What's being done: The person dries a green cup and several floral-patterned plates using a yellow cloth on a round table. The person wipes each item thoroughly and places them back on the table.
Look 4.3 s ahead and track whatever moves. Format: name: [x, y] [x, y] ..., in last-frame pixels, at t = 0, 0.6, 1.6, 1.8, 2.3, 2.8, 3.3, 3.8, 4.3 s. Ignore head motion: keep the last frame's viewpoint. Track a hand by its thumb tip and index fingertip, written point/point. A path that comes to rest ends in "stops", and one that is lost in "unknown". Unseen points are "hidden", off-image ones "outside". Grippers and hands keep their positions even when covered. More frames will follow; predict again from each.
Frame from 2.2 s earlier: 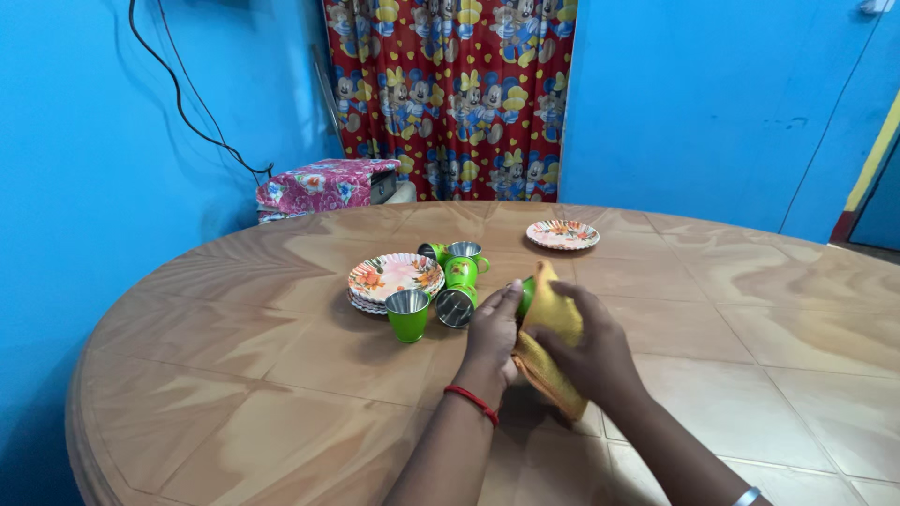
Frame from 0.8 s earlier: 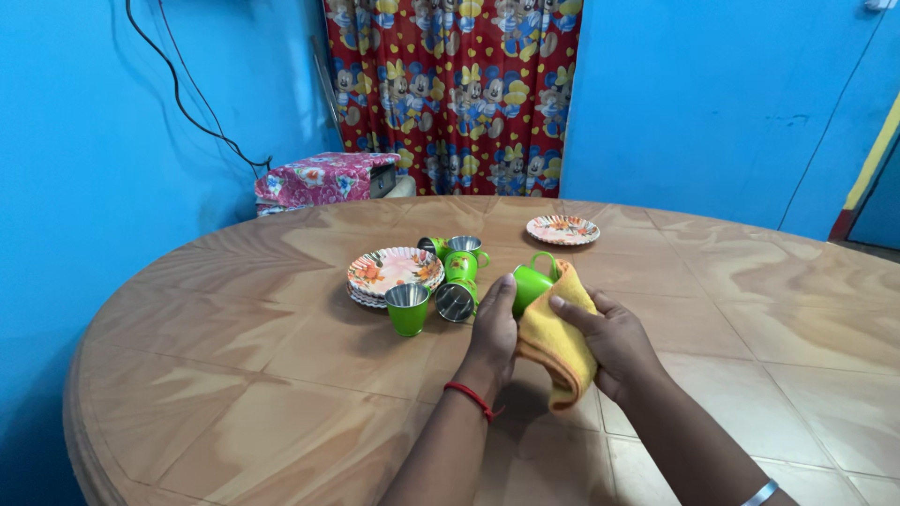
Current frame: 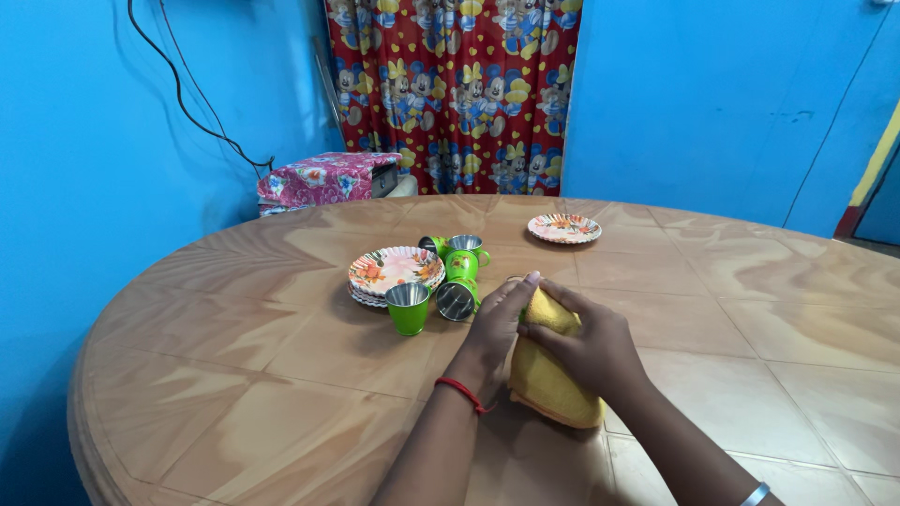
green cup: [522, 318] [542, 296] [551, 315] [539, 308] [532, 312] [526, 316] [519, 319] [519, 322] [541, 316]
yellow cloth: [553, 358] [560, 352] [577, 342] [583, 345] [545, 348] [550, 346] [578, 342] [620, 362] [627, 348]
left hand: [528, 279]/[542, 288] [532, 281]/[555, 298] [524, 273]/[557, 296] [497, 280]/[540, 291] [529, 291]/[530, 314] [496, 269]/[526, 302] [463, 274]/[490, 308] [459, 272]/[487, 301] [509, 267]/[528, 286]
right hand: [527, 333]/[542, 278] [555, 294]/[545, 311] [584, 303]/[556, 310] [583, 295]/[562, 306] [533, 320]/[551, 297] [528, 319]/[551, 294] [569, 316]/[584, 292] [603, 320]/[614, 291] [542, 312]/[536, 282]

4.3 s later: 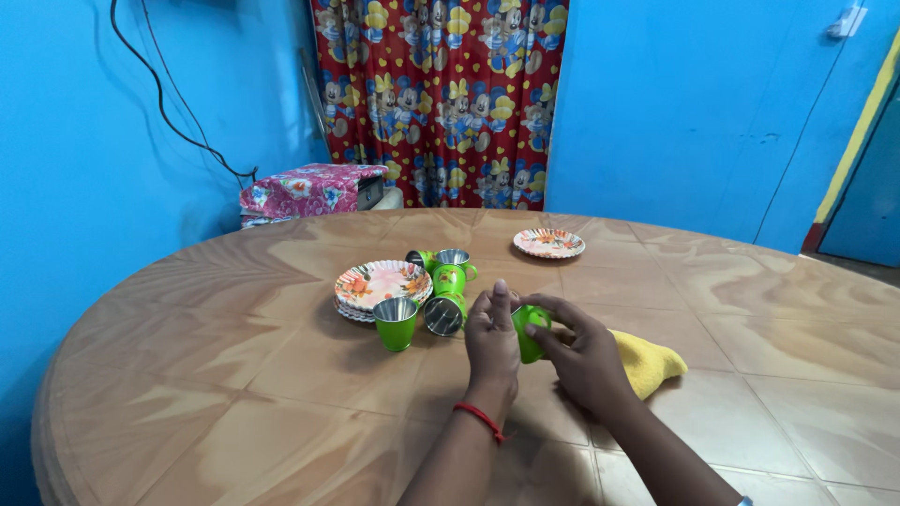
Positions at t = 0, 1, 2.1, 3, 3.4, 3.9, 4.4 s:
green cup: [530, 333] [553, 217] [548, 207] [549, 209] [537, 205] [536, 204] [526, 189]
left hand: [498, 283]/[517, 302] [487, 273]/[513, 273] [496, 267]/[519, 270] [507, 267]/[526, 271] stops
right hand: [532, 329]/[525, 299] [589, 260]/[582, 268] [559, 244]/[558, 250] [586, 236]/[580, 226] [561, 237]/[562, 230] [553, 234]/[557, 231] [551, 243]/[550, 234]

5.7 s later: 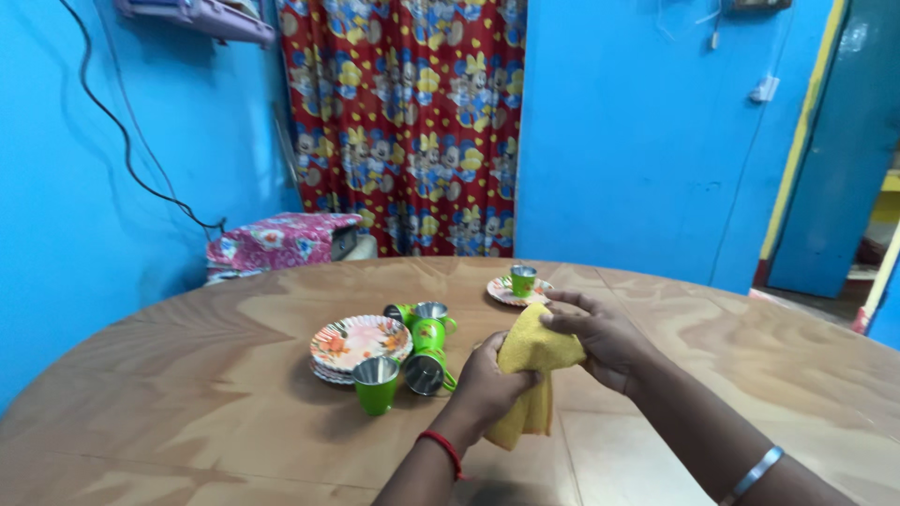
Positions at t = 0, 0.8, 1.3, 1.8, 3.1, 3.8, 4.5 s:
yellow cloth: [530, 365] [534, 378] [521, 389] [582, 371] [589, 390] [621, 351] [644, 369]
floral plate: [360, 342] [424, 359] [422, 346] [417, 283] [612, 376] [620, 399] [627, 409]
left hand: [543, 373]/[531, 339] [394, 364]/[377, 362] [399, 358]/[396, 359] [398, 293]/[380, 291] [539, 374]/[544, 368] [553, 375]/[562, 382] [564, 375]/[567, 376]
right hand: [549, 314]/[544, 294] [551, 345]/[531, 347] [532, 352]/[523, 357] [602, 337]/[585, 336] [606, 449]/[579, 406] [639, 394]/[614, 363] [664, 408]/[644, 368]

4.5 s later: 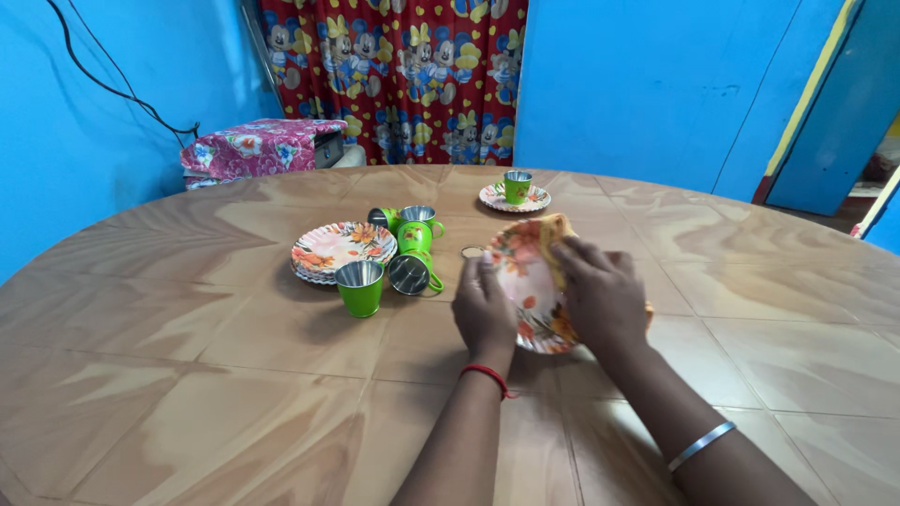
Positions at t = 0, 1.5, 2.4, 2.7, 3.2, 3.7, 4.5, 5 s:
yellow cloth: [558, 250] [536, 258] [505, 291] [538, 245] [496, 319] [491, 314] [515, 255] [495, 272]
floral plate: [541, 285] [534, 287] [504, 276] [556, 304] [502, 266] [513, 274] [523, 280] [539, 286]
left hand: [484, 257]/[489, 261] [472, 258]/[480, 258] [439, 265]/[454, 265] [498, 262]/[509, 273] [430, 264]/[442, 264] [442, 263]/[452, 264] [456, 257]/[474, 271] [462, 259]/[475, 260]
right hand: [570, 279]/[555, 246] [556, 280]/[535, 255] [522, 314]/[504, 299] [555, 276]/[538, 249] [509, 330]/[487, 315] [508, 333]/[489, 315] [541, 283]/[521, 250] [512, 296]/[495, 265]

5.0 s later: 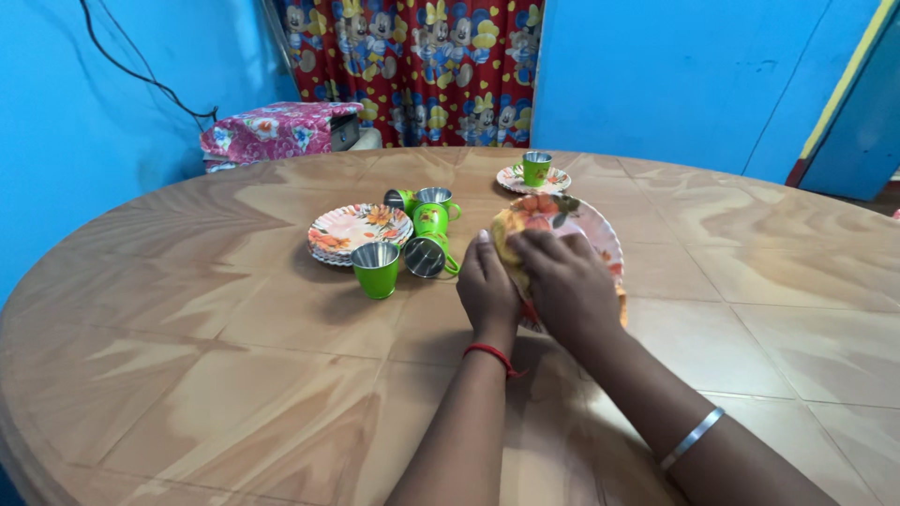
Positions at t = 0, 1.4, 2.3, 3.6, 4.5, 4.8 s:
yellow cloth: [515, 246] [501, 254] [547, 245] [577, 227] [511, 254] [589, 212]
floral plate: [558, 261] [524, 241] [507, 243] [552, 263] [555, 247] [559, 264]
left hand: [481, 234]/[493, 235] [452, 229]/[471, 235] [443, 229]/[456, 236] [490, 237]/[501, 243] [469, 241]/[486, 234] [495, 230]/[506, 238]
right hand: [531, 271]/[515, 240] [531, 278]/[508, 257] [565, 268]/[543, 249] [590, 257]/[573, 224] [521, 286]/[505, 268] [598, 236]/[583, 210]

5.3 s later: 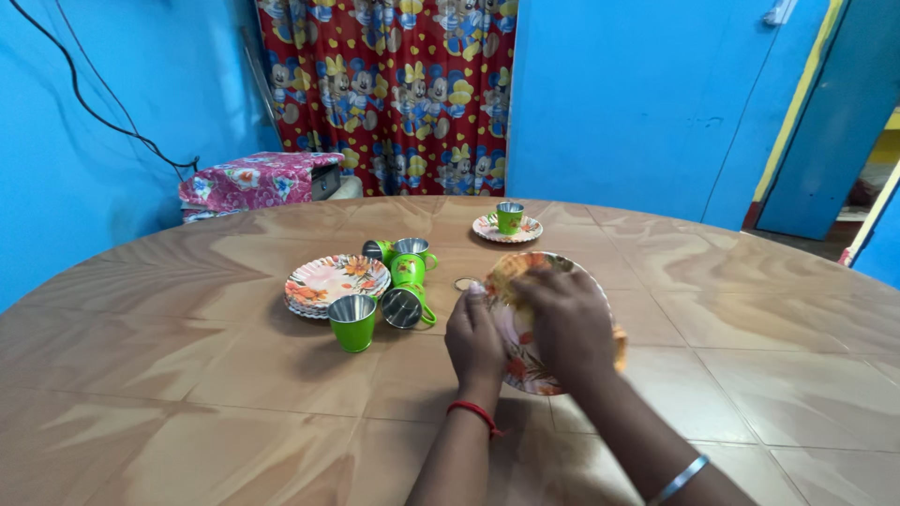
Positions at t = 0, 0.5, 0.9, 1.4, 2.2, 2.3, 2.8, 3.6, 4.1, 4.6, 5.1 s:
yellow cloth: [520, 277] [477, 326] [528, 305] [535, 289] [536, 299] [495, 316] [550, 285] [579, 294] [541, 300] [546, 311] [561, 277]
floral plate: [546, 322] [488, 295] [494, 303] [486, 306] [512, 312] [508, 304] [540, 325] [532, 323] [524, 319] [530, 317] [571, 340]
left hand: [474, 289]/[488, 298] [415, 299]/[420, 295] [429, 294]/[430, 288] [415, 303]/[418, 298] [448, 292]/[462, 295] [440, 294]/[461, 305] [476, 288]/[499, 310] [477, 291]/[489, 308] [466, 291]/[479, 305] [469, 291]/[485, 305] [526, 285]/[536, 298]
right hand: [540, 304]/[517, 283] [504, 350]/[478, 335] [549, 320]/[530, 304] [553, 308]/[533, 286] [556, 322]/[535, 298] [516, 348]/[496, 322] [565, 311]/[551, 283] [592, 282]/[602, 253] [565, 299]/[546, 281] [571, 305]/[568, 280] [556, 299]/[578, 251]

